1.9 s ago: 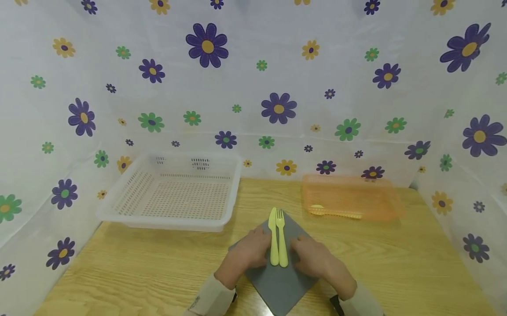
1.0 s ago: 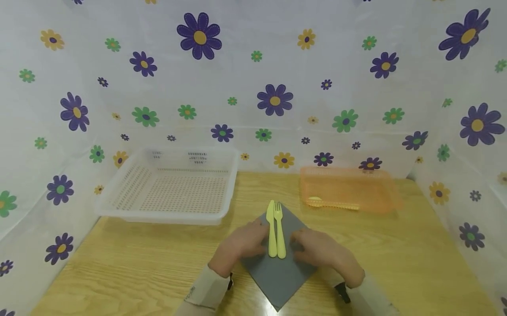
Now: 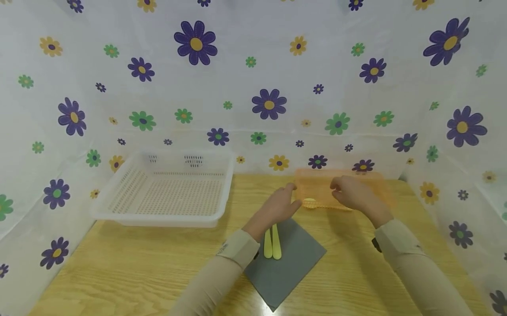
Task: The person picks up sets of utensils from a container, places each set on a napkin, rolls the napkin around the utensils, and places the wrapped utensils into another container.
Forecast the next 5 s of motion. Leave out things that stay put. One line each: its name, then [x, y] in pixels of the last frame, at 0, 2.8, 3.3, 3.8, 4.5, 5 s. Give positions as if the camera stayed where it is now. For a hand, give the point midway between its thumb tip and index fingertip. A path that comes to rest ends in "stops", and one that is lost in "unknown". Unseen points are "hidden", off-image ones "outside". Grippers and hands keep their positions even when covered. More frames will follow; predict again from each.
yellow plastic spoon: [327, 205] hidden hidden [321, 187] [316, 179] [314, 176]

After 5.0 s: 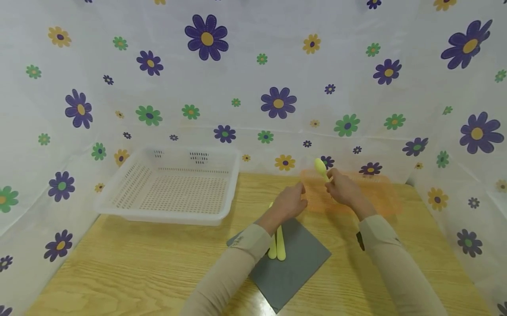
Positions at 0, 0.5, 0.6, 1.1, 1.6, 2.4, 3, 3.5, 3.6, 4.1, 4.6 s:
yellow plastic spoon: [327, 179] [326, 175] [325, 175] [328, 167] [316, 174] [301, 209] [299, 214] [298, 218] [298, 219] [296, 226] [294, 228]
left hand: [294, 194] [291, 190] [290, 190] [284, 191] [280, 193] [266, 206] [263, 214] [260, 218] [260, 220] [260, 227] [259, 232]
right hand: [314, 180] [312, 175] [311, 175] [314, 166] [302, 174] [287, 204] [287, 207] [287, 209] [286, 210] [284, 223] [282, 225]

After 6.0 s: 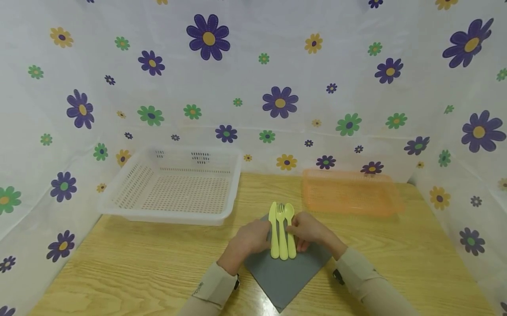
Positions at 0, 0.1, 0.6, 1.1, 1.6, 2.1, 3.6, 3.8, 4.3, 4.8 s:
left hand: [260, 236] [260, 236] [259, 236] [260, 236] [260, 236] [260, 236] [255, 268] [253, 272] [255, 272] [257, 268]
right hand: [280, 227] [280, 228] [280, 229] [282, 231] [282, 231] [281, 229] [292, 267] [295, 277] [295, 276] [292, 274]

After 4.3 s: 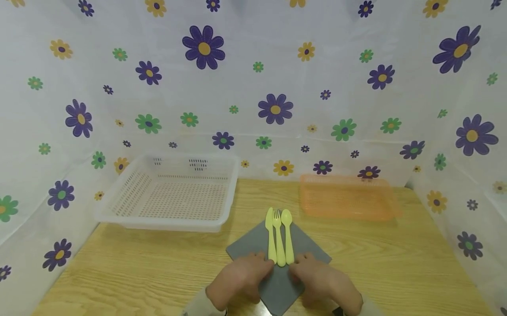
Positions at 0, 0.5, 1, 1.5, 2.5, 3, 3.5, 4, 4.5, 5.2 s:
gray napkin: [280, 268] [280, 268] [280, 267] [279, 259] [279, 251] stops
left hand: [252, 279] [254, 275] [256, 268] [254, 270] [249, 255] [247, 253] [248, 248] [254, 251] [254, 254] [244, 254]
right hand: [292, 283] [290, 281] [289, 280] [288, 265] [293, 256] [294, 256] [291, 254] [289, 251] [287, 255] [294, 256]

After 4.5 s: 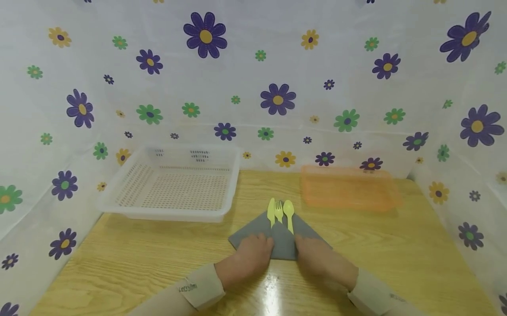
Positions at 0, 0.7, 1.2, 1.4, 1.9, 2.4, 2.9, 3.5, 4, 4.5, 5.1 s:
gray napkin: [281, 240] [280, 239] [280, 240] [281, 239] [295, 243] stops
left hand: [256, 244] [246, 244] [245, 241] [258, 233] [282, 235] stops
right hand: [289, 245] [295, 246] [303, 249] [303, 248] [304, 248] [308, 243] [309, 243] [306, 242] [303, 238] [290, 244] [290, 250]

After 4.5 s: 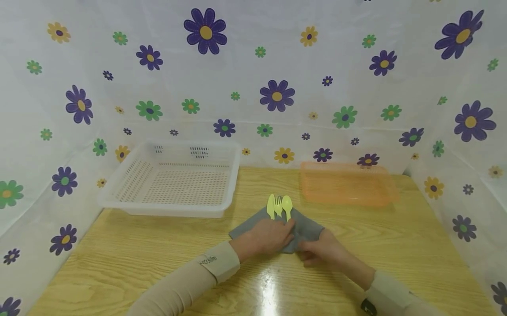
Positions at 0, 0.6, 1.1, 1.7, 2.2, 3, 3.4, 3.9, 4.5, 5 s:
gray napkin: [295, 238] [295, 238] [295, 238] [286, 235] [283, 231] [283, 231] [283, 231] [282, 232] [279, 235] [277, 236]
left hand: [282, 226] [282, 230] [283, 229] [278, 223] [273, 219] [266, 230] [265, 232] [263, 233] [267, 228] [267, 225]
right hand: [290, 238] [289, 244] [293, 243] [281, 241] [278, 243] [285, 243] [284, 245] [280, 245] [275, 234] [274, 231]

